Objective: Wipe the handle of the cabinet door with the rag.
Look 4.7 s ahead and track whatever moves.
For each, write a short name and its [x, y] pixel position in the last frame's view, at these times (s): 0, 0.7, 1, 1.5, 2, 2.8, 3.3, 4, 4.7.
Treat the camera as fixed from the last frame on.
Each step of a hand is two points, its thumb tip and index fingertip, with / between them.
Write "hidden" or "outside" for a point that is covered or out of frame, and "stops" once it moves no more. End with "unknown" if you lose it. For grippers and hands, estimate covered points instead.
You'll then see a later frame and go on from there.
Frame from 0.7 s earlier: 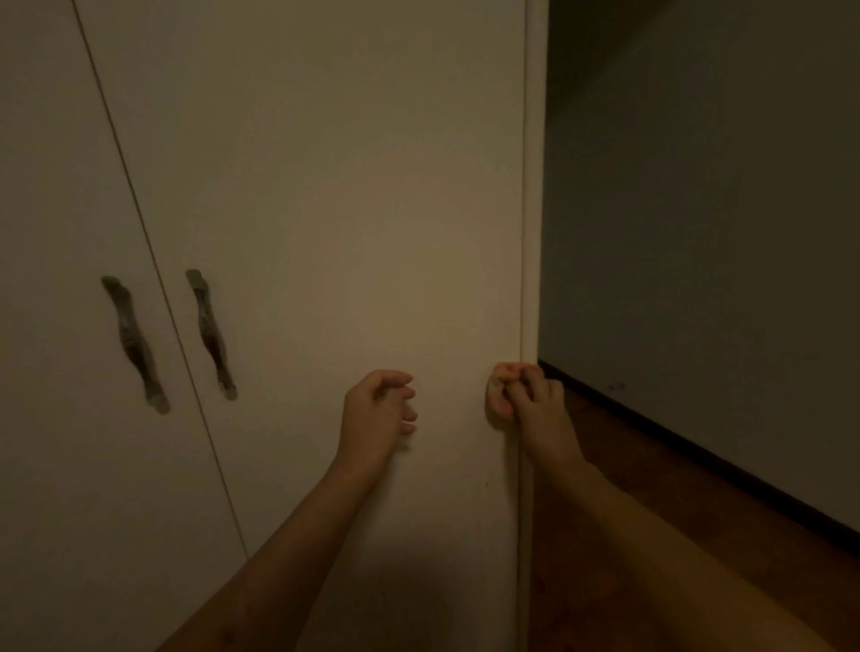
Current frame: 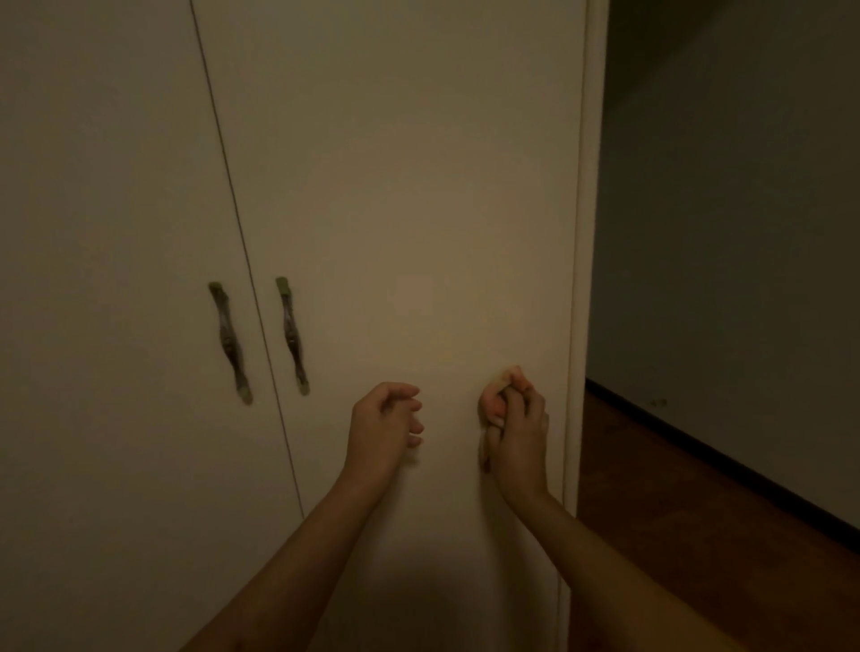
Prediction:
orange-pink rag: [500, 403] [288, 432] [89, 479] outside outside outside outside [211, 557] [451, 465]
left hand: [403, 408]/[418, 395] [227, 432]/[246, 415] outside outside outside outside outside [21, 480]/[43, 457] [276, 424]/[295, 410]
right hand: [494, 403]/[496, 378] [297, 468]/[286, 421] [93, 521]/[70, 468] outside outside outside outside [237, 604]/[248, 588] [460, 498]/[461, 494]

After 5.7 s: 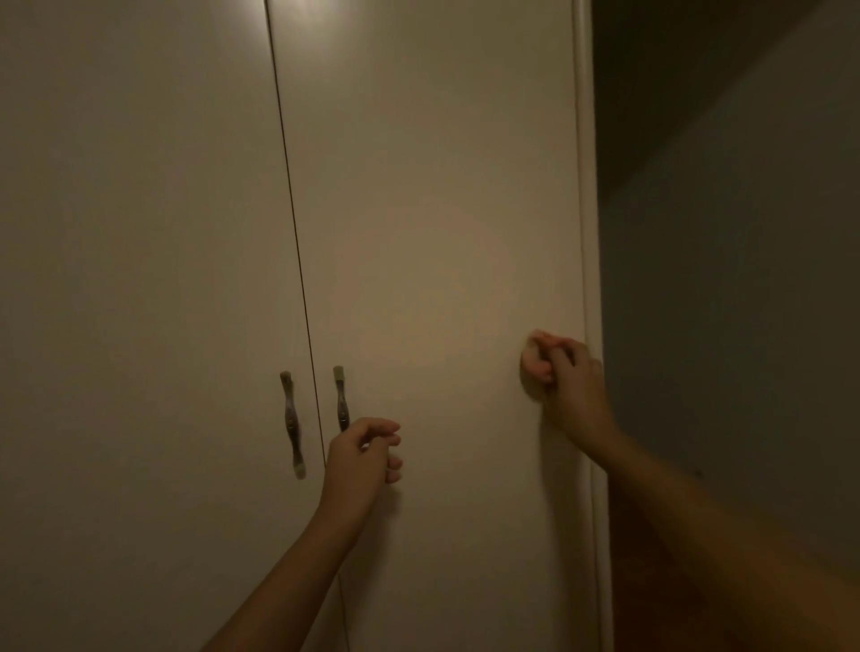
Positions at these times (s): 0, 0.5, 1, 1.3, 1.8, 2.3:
orange-pink rag: [540, 360] [477, 282] [259, 259] [172, 314] [230, 381] [268, 457]
left hand: [380, 439]/[400, 430] [329, 417]/[350, 408] [186, 416]/[213, 399] [145, 419]/[169, 401] [164, 367]/[141, 349] [267, 437]/[290, 408]
right hand: [542, 371]/[532, 346] [477, 286]/[473, 261] [276, 286]/[257, 257] [187, 330]/[170, 318] [227, 380]/[217, 343] [274, 447]/[271, 406]

